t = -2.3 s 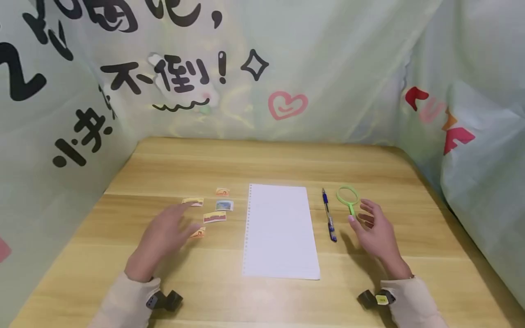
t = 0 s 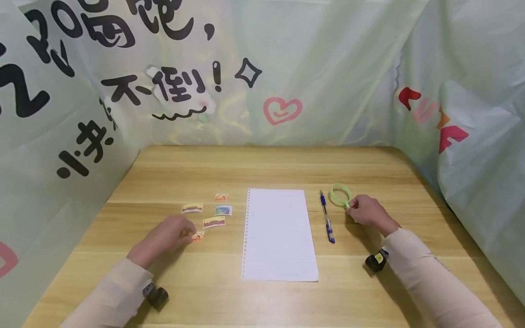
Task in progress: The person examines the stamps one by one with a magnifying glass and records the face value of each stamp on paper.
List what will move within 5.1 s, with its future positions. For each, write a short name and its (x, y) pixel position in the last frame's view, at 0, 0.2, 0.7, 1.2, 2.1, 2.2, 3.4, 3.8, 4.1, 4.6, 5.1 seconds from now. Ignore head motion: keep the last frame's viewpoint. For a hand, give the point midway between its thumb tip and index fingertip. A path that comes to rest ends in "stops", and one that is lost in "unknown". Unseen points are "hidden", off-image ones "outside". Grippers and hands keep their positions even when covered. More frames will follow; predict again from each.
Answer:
green magnifying glass: (342, 198) (341, 194) (326, 188) (306, 190) (269, 199) (264, 202) (215, 230) (204, 238) (200, 240) (205, 235) (225, 220)
left hand: (196, 239) (196, 238) (195, 238) (194, 239) (193, 240) (193, 240) (194, 240) (189, 241) (183, 239) (189, 241) (193, 240)
right hand: (355, 212) (351, 208) (339, 203) (321, 203) (285, 210) (281, 212) (237, 238) (228, 243) (225, 244) (230, 241) (246, 227)

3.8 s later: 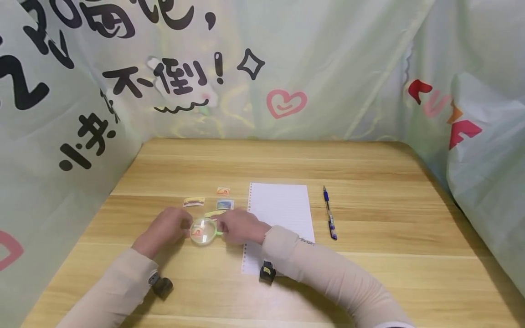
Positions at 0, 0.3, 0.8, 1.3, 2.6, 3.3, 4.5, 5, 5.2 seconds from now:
green magnifying glass: (205, 232) (202, 234) (206, 230) (227, 215) (303, 186) (335, 187) (351, 197) (349, 192) (349, 192)
left hand: (190, 235) (185, 233) (191, 235) (195, 234) (204, 226) (243, 217) (254, 220) stops
right hand: (229, 237) (226, 238) (231, 235) (248, 222) (320, 198) (350, 202) (362, 212) (352, 201) (344, 200)

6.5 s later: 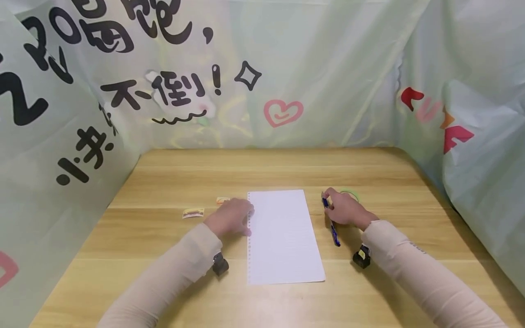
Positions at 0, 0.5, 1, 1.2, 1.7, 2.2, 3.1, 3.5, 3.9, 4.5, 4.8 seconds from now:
blue ballpoint pen: (331, 220) (328, 216) (321, 213) (319, 214) (320, 213) (322, 208) (311, 188) (302, 186) (294, 185) (283, 187) (278, 189)
left hand: (252, 229) (253, 229) (253, 229) (253, 230) (253, 229) (253, 229) (252, 229) (252, 228) (253, 226) (253, 216) (252, 218)
right hand: (330, 204) (328, 199) (321, 198) (319, 199) (313, 200) (316, 199) (298, 193) (289, 191) (281, 189) (271, 192) (266, 195)

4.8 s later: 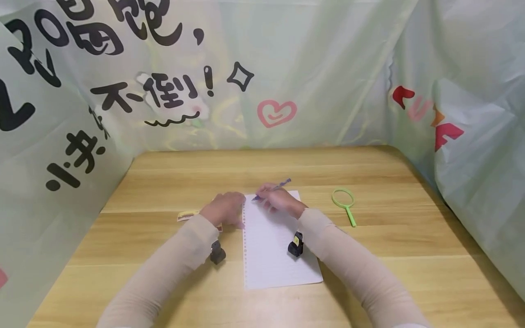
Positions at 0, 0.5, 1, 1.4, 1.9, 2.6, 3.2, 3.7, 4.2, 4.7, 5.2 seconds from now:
right hand: (261, 195) (257, 194) (257, 194) (258, 200) (260, 199) (262, 197) (264, 199) (269, 196) stops

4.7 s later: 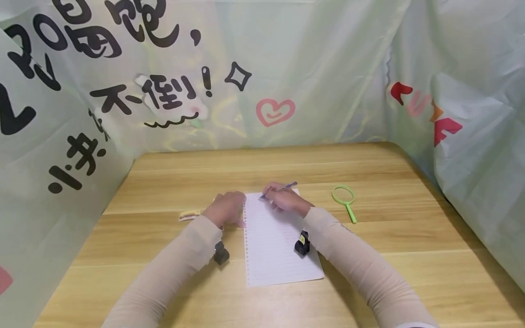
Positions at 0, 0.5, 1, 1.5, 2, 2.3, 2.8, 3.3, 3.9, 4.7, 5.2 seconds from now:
blue ballpoint pen: (279, 190) (282, 189) (291, 187) (298, 187) (306, 188) (310, 189) (315, 194) (320, 200) (326, 212) (324, 216) (325, 217)
right hand: (268, 196) (272, 195) (279, 194) (287, 193) (293, 196) (298, 196) (305, 196) (312, 200) (321, 198) (321, 203) (320, 202)

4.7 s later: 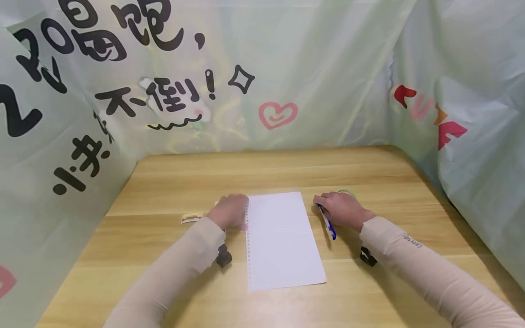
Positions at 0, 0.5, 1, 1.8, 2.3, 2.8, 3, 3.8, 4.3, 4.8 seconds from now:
left hand: (249, 223) (249, 222) (249, 222) (249, 223) (250, 222) (247, 214) (243, 210) (220, 234) (219, 236) (217, 238)
right hand: (323, 206) (322, 206) (321, 208) (323, 208) (330, 205) (346, 204) (351, 205) (357, 214) stops

